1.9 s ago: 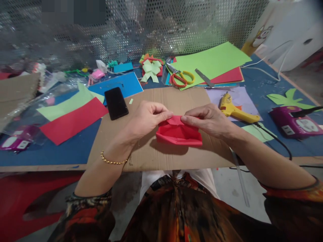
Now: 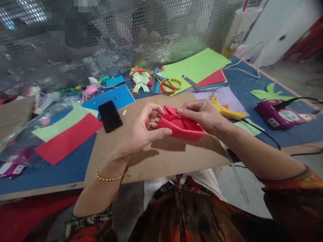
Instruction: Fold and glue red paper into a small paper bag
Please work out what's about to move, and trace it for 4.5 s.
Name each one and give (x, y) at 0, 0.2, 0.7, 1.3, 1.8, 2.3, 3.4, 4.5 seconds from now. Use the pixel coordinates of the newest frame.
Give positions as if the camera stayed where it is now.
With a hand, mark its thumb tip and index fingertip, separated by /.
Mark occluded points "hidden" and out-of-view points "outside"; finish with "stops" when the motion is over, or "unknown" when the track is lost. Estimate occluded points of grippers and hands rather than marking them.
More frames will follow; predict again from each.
folded red paper bag: (181, 126) (182, 125) (179, 126) (173, 120) (172, 120) (172, 123) (174, 126) (174, 125)
left hand: (181, 130)/(164, 115) (181, 125)/(168, 120) (178, 123)/(166, 122) (169, 115)/(159, 117) (168, 117)/(159, 117) (169, 119)/(160, 110) (171, 122)/(170, 120) (168, 119)/(160, 119)
right hand: (171, 113)/(182, 120) (173, 110)/(184, 120) (177, 103)/(185, 121) (183, 116)/(172, 108) (181, 111)/(173, 111) (175, 116)/(173, 116) (177, 119)/(175, 120) (175, 118)/(175, 116)

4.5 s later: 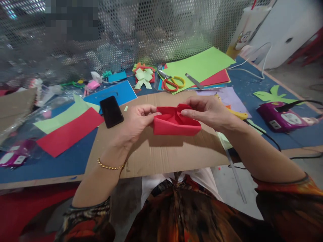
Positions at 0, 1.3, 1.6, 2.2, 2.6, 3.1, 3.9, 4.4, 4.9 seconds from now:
folded red paper bag: (176, 122) (175, 119) (175, 118) (175, 116) (175, 116) (174, 115) (183, 129) (185, 132) (183, 125)
left hand: (170, 116)/(161, 117) (162, 113)/(163, 107) (162, 111)/(162, 105) (162, 109)/(159, 105) (161, 110)/(158, 106) (156, 106)/(159, 105) (165, 120)/(179, 122) (165, 122)/(179, 124) (160, 116)/(171, 117)
right hand: (176, 116)/(177, 113) (180, 111)/(185, 111) (181, 110)/(182, 107) (181, 108)/(182, 106) (180, 109)/(185, 108) (184, 107)/(182, 101) (178, 116)/(181, 124) (174, 117)/(188, 125) (190, 102)/(194, 111)

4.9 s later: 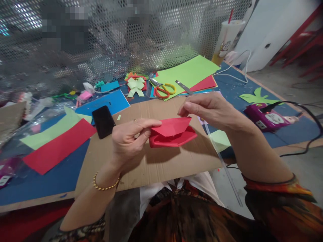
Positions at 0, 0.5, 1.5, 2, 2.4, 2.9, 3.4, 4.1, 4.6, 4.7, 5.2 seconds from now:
folded red paper bag: (173, 132) (171, 129) (168, 130) (169, 130) (170, 128) (168, 126) (166, 125) (166, 131) (164, 133) stops
left hand: (151, 125)/(162, 126) (149, 120)/(153, 120) (151, 122)/(151, 120) (152, 122)/(149, 122) (152, 119)/(150, 118) (151, 117)/(151, 112) (161, 122)/(158, 117) (161, 125)/(160, 123) (156, 126)/(160, 123) (153, 124)/(156, 121) (157, 136)/(161, 131)
right hand: (177, 111)/(183, 119) (178, 116)/(171, 115) (177, 115)/(177, 115) (177, 114)/(178, 115) (176, 112)/(176, 111) (175, 111)/(175, 110) (169, 118)/(172, 115) (188, 105)/(181, 105) (172, 131)/(175, 129) (172, 131)/(175, 131) (173, 131)/(178, 134)

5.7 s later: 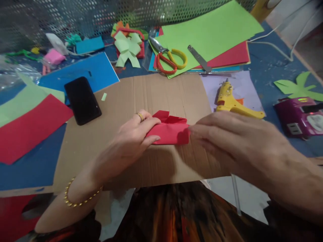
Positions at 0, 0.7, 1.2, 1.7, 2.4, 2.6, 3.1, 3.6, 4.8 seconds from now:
folded red paper bag: (169, 130) (165, 126) (167, 126) (169, 127) (170, 134) (170, 135) (169, 135) (169, 137) (167, 135)
left hand: (155, 131)/(161, 128) (156, 130)/(159, 122) (155, 130)/(158, 123) (160, 134)/(159, 123) (161, 139)/(156, 123) (160, 140)/(158, 126) (164, 141)/(161, 127) (162, 141)/(161, 127) (160, 131)/(157, 129)
right hand: (195, 143)/(184, 144) (181, 131)/(181, 128) (182, 127)/(183, 124) (199, 128)/(206, 138) (181, 131)/(189, 139) (181, 133)/(192, 143) (181, 136)/(179, 140) (176, 139)/(185, 150) (175, 143)/(180, 149)

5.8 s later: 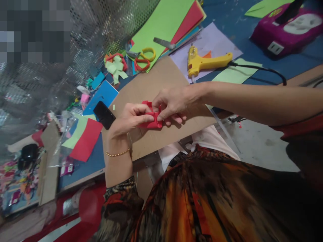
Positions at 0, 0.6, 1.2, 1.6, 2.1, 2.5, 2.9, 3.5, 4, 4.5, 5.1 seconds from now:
folded red paper bag: (153, 118) (150, 121) (153, 117) (158, 121) (163, 120) (157, 116) (159, 126) (158, 137) (146, 130) (143, 123) (142, 117)
left hand: (158, 118)/(151, 122) (155, 118)/(148, 120) (157, 117)/(150, 122) (162, 112)/(167, 104) unknown
right hand: (156, 124)/(160, 122) (150, 128)/(158, 132) (154, 103)/(163, 108) (165, 114)/(163, 109) (166, 112)/(166, 108) (164, 119)/(172, 110) (168, 121)/(172, 116) (160, 126)/(170, 116) (156, 124)/(165, 116) (157, 115)/(159, 120) (155, 119)/(152, 120)

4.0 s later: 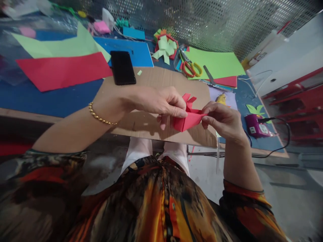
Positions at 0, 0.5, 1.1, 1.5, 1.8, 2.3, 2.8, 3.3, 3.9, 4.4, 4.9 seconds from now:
folded red paper bag: (188, 117) (177, 109) (176, 104) (179, 105) (179, 103) (180, 103) (180, 105) (181, 105) (183, 103) (183, 103) (172, 107)
left hand: (187, 125)/(176, 125) (166, 112)/(172, 109) (178, 109)/(179, 91) (178, 110)/(180, 95) (176, 107)/(182, 96) (176, 107)/(181, 93) (176, 109)/(178, 95) (183, 95)/(181, 95) (192, 101)/(184, 97) (196, 99)/(184, 94) (184, 103)/(178, 99)
right hand: (201, 119)/(203, 119) (191, 113)/(190, 118) (185, 114)/(182, 113) (203, 99)/(199, 98) (191, 98)/(185, 98) (190, 97)/(186, 101) (188, 98)/(185, 102) (188, 97)/(184, 100) (189, 93)/(186, 99) (193, 89)/(190, 96) (249, 105)/(245, 111)

